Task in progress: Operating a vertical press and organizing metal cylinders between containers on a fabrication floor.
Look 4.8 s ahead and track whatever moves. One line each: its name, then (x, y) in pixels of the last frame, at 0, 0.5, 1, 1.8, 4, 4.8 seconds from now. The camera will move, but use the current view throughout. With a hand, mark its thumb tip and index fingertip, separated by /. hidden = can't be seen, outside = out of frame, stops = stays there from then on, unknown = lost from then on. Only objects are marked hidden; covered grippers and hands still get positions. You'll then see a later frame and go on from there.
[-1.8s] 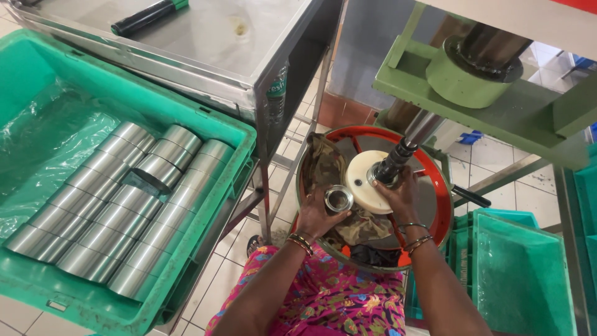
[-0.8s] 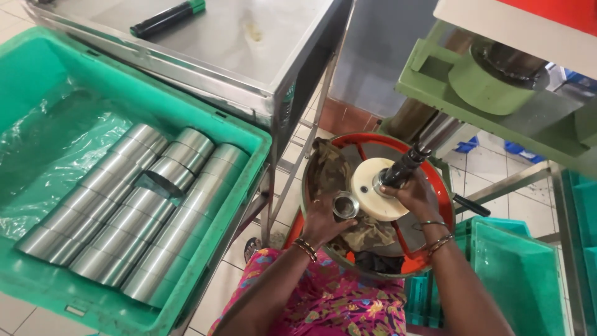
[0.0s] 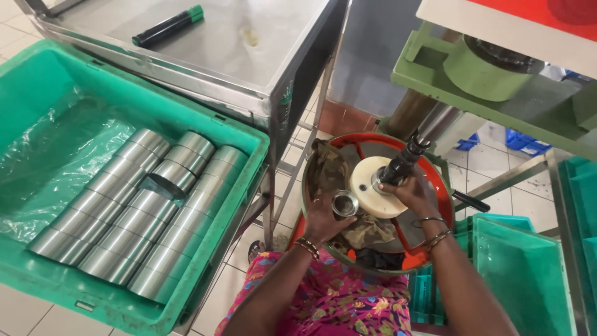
steel cylindrical ring: (344, 204) (344, 204) (345, 204) (362, 191) (384, 190) (381, 185)
steel cylindrical ring: (150, 143) (150, 143) (150, 143) (150, 143) (150, 143) (138, 143)
left hand: (354, 220)/(337, 189) (354, 220)/(336, 189) (356, 218)/(336, 188) (370, 206)/(357, 169) (387, 203)/(375, 164) (136, 158)/(139, 121)
right hand: (380, 189)/(394, 167) (378, 189)/(393, 169) (377, 189)/(390, 171) (381, 198)/(401, 173) outside (389, 198)/(403, 173)

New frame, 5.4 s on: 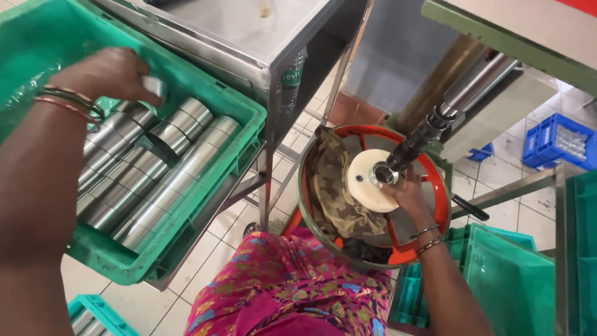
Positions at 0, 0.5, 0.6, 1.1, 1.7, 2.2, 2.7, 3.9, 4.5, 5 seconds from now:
steel cylindrical ring: (152, 89) (156, 189) (158, 220) (339, 203) (343, 204) stops
right hand: (378, 188)/(387, 167) (371, 183)/(394, 159) (371, 183)/(392, 158) (377, 183)/(402, 161) (378, 188)/(398, 164) stops

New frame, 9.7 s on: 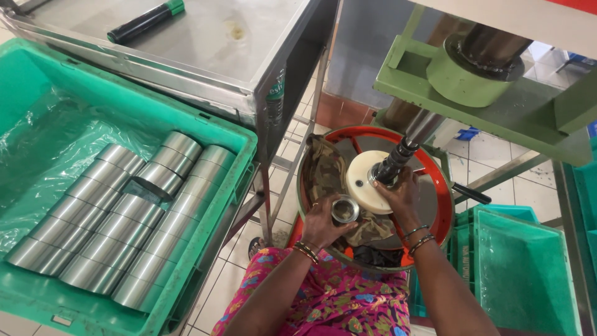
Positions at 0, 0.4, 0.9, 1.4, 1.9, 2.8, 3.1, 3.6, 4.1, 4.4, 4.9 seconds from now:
steel cylindrical ring: (379, 175) (379, 175) (380, 175) (379, 175) (378, 173) (378, 174) (379, 174) (379, 174) (379, 174) (380, 176) (414, 191)
steel cylindrical ring: (344, 210) (345, 210) (346, 210) (345, 210) (346, 210) (345, 207) (346, 207) (345, 206) (342, 204) (340, 197) (370, 184)
left hand: (357, 224)/(337, 196) (357, 225)/(338, 196) (358, 224)/(339, 196) (357, 223)/(338, 195) (356, 221)/(338, 193) (354, 221)/(336, 192) (355, 221)/(337, 192) (355, 223)/(335, 190) (353, 219)/(332, 185) (353, 213)/(329, 176) (376, 200)/(363, 161)
right hand: (373, 184)/(395, 167) (373, 184)/(396, 168) (372, 185)/(395, 167) (375, 182)/(397, 157) (373, 181)/(389, 160) (373, 181)/(394, 159) (375, 181)/(393, 162) (374, 180)/(390, 161) (370, 187)/(390, 162) (370, 184)/(389, 161) (401, 201)/(428, 181)

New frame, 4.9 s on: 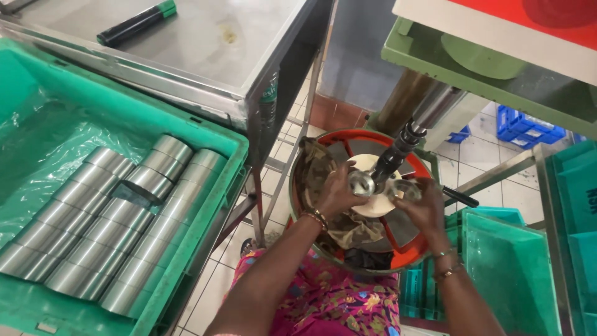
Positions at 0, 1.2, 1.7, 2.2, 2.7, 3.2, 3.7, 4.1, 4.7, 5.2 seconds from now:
steel cylindrical ring: (404, 191) outside hidden hidden hidden hidden hidden hidden hidden hidden
steel cylindrical ring: (361, 185) (348, 177) (360, 180) (363, 184) (365, 177) (365, 180) (362, 180) (366, 182) (369, 184) (372, 184)
steel cylindrical ring: (110, 162) (110, 162) (110, 162) (110, 162) (98, 160) (85, 158) (38, 199) (318, 253) (331, 213) (331, 212)
left hand: (367, 201)/(353, 161) (367, 197)/(357, 158) (371, 200)/(360, 161) (364, 220)/(364, 181) (108, 164)/(105, 127) (97, 176)/(80, 142) (7, 202)/(32, 214) (315, 246)/(311, 229) (331, 203)/(327, 195) (342, 228)/(324, 194)
right hand: (391, 201)/(417, 181) outside outside (508, 210)/(511, 205) (387, 192)/(398, 174) (359, 194)/(378, 165) (358, 196)/(375, 168) (360, 194)/(379, 169) (366, 197)/(384, 170) (368, 196)/(386, 169)

